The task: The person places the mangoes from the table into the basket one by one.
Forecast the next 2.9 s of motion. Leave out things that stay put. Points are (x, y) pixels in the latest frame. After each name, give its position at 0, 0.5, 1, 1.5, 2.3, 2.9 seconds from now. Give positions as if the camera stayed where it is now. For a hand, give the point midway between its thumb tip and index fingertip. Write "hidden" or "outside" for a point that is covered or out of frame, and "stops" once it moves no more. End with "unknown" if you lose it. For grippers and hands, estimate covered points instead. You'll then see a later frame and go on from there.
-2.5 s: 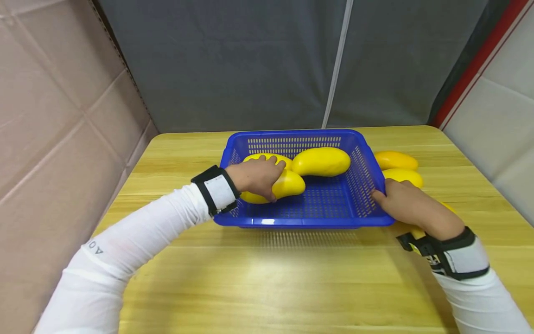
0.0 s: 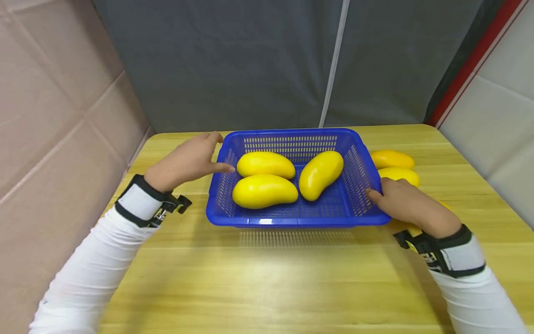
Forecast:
left hand: (225, 158) (219, 174) stops
right hand: (371, 193) (371, 195) (371, 201) (355, 156) (317, 173) (320, 181)

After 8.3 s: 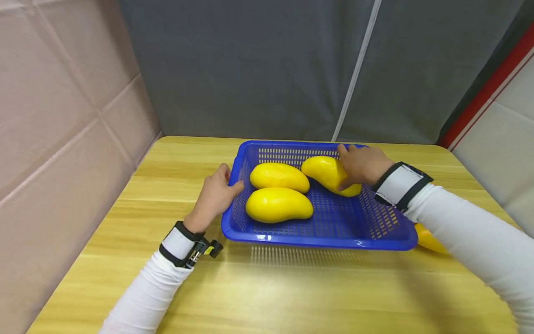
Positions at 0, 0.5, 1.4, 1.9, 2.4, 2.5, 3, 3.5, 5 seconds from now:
yellow mango: hidden (417, 203) (417, 203) (414, 203) (414, 204) (413, 203) (412, 205) (419, 196) (396, 151)
right hand: (341, 171) (371, 174) (411, 195) (405, 207) (405, 208) (404, 207) (401, 209) (411, 199) (400, 154)

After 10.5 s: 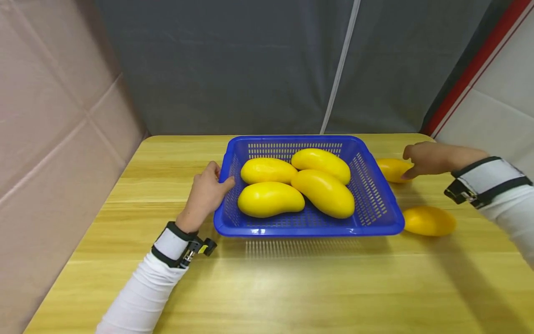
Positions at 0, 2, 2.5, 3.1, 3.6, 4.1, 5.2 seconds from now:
orange-yellow mango: (428, 221) (428, 221) (430, 222) (432, 224) (433, 222) (432, 223) (433, 202)
right hand: (407, 169) (430, 200) unknown

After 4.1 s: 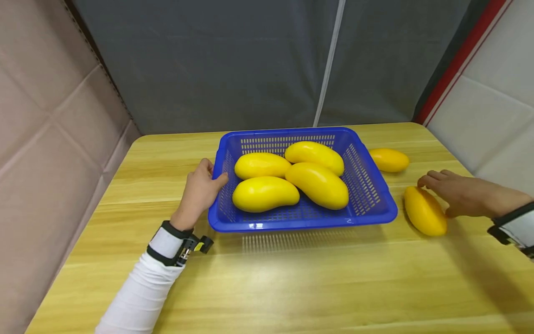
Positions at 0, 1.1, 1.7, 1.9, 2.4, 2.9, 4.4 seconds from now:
orange-yellow mango: (425, 211) (425, 190) (395, 164) (377, 165) (332, 185) (309, 197) (262, 209)
right hand: (434, 205) (436, 195) (405, 170) (384, 172) (342, 187) (316, 197) (260, 207)

